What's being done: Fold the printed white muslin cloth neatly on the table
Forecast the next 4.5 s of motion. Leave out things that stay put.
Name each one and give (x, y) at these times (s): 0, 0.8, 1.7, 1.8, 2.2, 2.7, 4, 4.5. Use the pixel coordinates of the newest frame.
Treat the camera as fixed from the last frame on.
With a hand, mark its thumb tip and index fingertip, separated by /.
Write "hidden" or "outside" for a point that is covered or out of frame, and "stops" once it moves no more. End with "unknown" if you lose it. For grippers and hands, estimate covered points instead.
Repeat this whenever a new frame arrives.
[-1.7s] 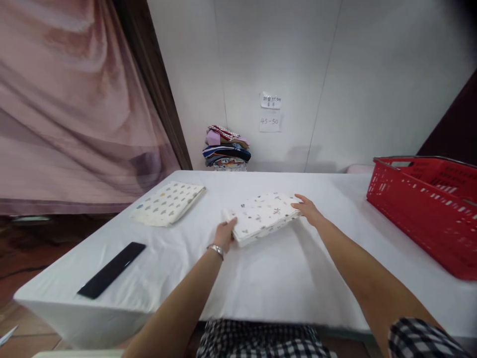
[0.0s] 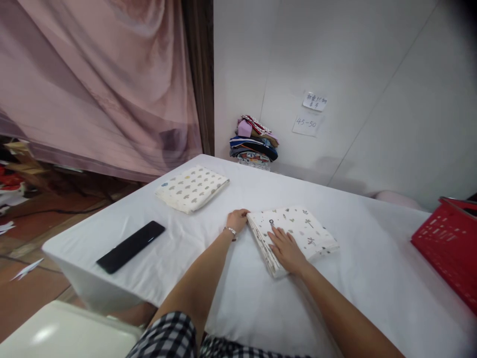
left hand: (246, 217)/(250, 214) (247, 217)/(252, 214) (254, 218)/(256, 212) (262, 228)/(265, 221) (267, 234)/(267, 227) (277, 255)/(280, 248) (281, 265)/(284, 258) (285, 271)/(289, 269)
right hand: (271, 245)/(268, 233) (258, 269)/(256, 241) (257, 266)/(256, 240) (259, 266)/(257, 242) (286, 286)/(279, 264) (341, 238)/(338, 240) (328, 236)/(327, 236) (315, 225)/(313, 218)

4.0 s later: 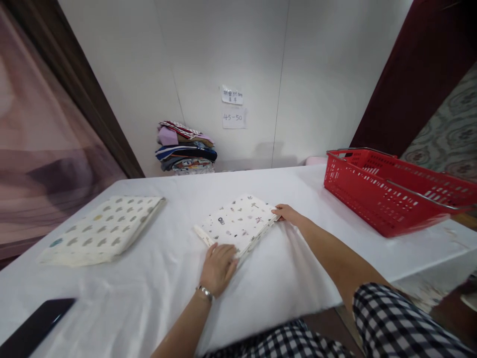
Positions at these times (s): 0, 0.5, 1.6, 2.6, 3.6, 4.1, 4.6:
left hand: (235, 259)/(238, 250) (238, 262)/(243, 257) (204, 238)/(206, 245) (207, 234)/(207, 243) (224, 229)/(214, 220) (213, 225)/(203, 218) (204, 214)/(197, 210)
right hand: (272, 211)/(272, 211) (257, 208)/(255, 202) (241, 213)/(242, 205) (240, 213)/(241, 205) (231, 209)/(234, 198) (253, 202)/(254, 198) (259, 209)/(263, 211)

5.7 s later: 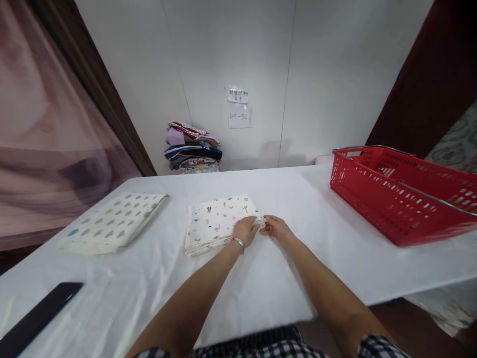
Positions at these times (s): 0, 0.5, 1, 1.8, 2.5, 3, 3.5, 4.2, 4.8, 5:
white printed muslin cloth: (221, 222) (222, 221) (224, 222) (226, 225) stops
left hand: (258, 225)/(259, 220) (257, 223)/(259, 219) (261, 234)/(261, 223) (182, 249)/(183, 250) (191, 241)/(188, 244) (194, 242)/(192, 246) (198, 237)/(196, 244) (197, 242)/(190, 237) (213, 233)/(204, 224) (214, 233)/(205, 224)
right hand: (265, 217)/(263, 218) (262, 222)/(262, 217) (261, 222)/(262, 218) (262, 226)/(263, 222) (262, 225)/(262, 222) (261, 223)/(262, 221) (262, 224)/(262, 219) (265, 229)/(263, 221) (264, 229)/(265, 220) (242, 215)/(243, 201)

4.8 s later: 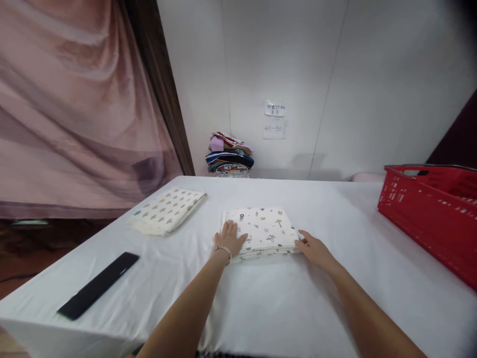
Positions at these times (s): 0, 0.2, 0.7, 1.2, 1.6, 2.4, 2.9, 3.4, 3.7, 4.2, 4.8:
white printed muslin cloth: (259, 231) (260, 229) (257, 232) (257, 233) (258, 233) (258, 232) (259, 231) (259, 229) (259, 229) (276, 219) (280, 255)
left hand: (245, 234)/(236, 224) (245, 234)/(237, 224) (247, 234)/(238, 225) (243, 220)/(235, 212) (235, 223)/(230, 213) (228, 243)/(219, 236) (229, 261)/(235, 246) (221, 259)/(240, 245) (220, 258)/(237, 246) (232, 215)/(231, 194) (242, 234)/(238, 228)
right hand: (299, 241)/(298, 231) (278, 220)/(278, 207) (268, 222)/(271, 212) (267, 222)/(270, 212) (274, 223)/(275, 213) (295, 236)/(295, 239) (302, 242)/(299, 231) (304, 247)/(291, 235) (299, 246)/(291, 236) (321, 199)/(316, 193) (288, 206)/(285, 205)

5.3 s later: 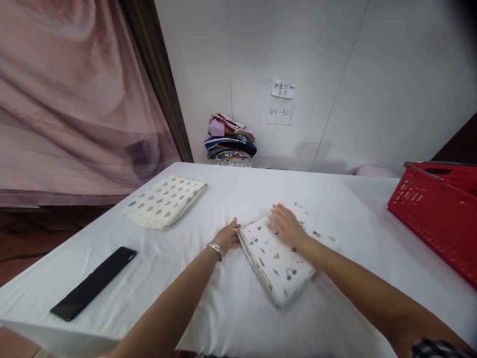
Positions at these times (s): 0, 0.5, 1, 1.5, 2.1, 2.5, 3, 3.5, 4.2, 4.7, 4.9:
left hand: (238, 218)/(242, 227) (241, 228)/(243, 229) (238, 224)/(244, 230) (242, 230)/(245, 230) (242, 230)/(245, 230) (242, 230)/(245, 230) (244, 229)/(244, 228) (247, 250)/(246, 245) (254, 260)/(254, 256) stops
right hand: (275, 221)/(271, 211) (247, 232)/(245, 231) (244, 228)/(243, 231) (270, 221)/(275, 209) (286, 218)/(291, 209) (302, 231)/(306, 222) (277, 272)/(271, 258) (270, 282)/(271, 277) (266, 277)/(269, 270) (267, 269)/(268, 267) (267, 268)/(270, 268)

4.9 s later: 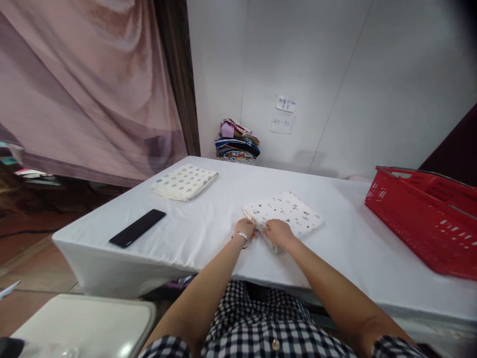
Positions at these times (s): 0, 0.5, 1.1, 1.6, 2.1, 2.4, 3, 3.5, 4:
white printed muslin cloth: (284, 217) (283, 216) (285, 216) (285, 216) (282, 215) (283, 215) (285, 214) (277, 219) (274, 217)
left hand: (255, 227)/(256, 224) (256, 226)/(256, 226) (250, 219)/(249, 217) (251, 209)/(251, 215) (247, 211)/(247, 218) (249, 209)/(247, 209) (264, 214)/(262, 206) (264, 214)/(261, 206) (284, 229)/(277, 217)
right hand: (266, 228)/(267, 231) (265, 228)/(267, 232) (265, 229)/(267, 232) (265, 229)/(267, 231) (261, 238)/(262, 233) (261, 242)/(259, 227) (259, 249)/(259, 228) (297, 218)/(297, 214) (285, 205)/(286, 197)

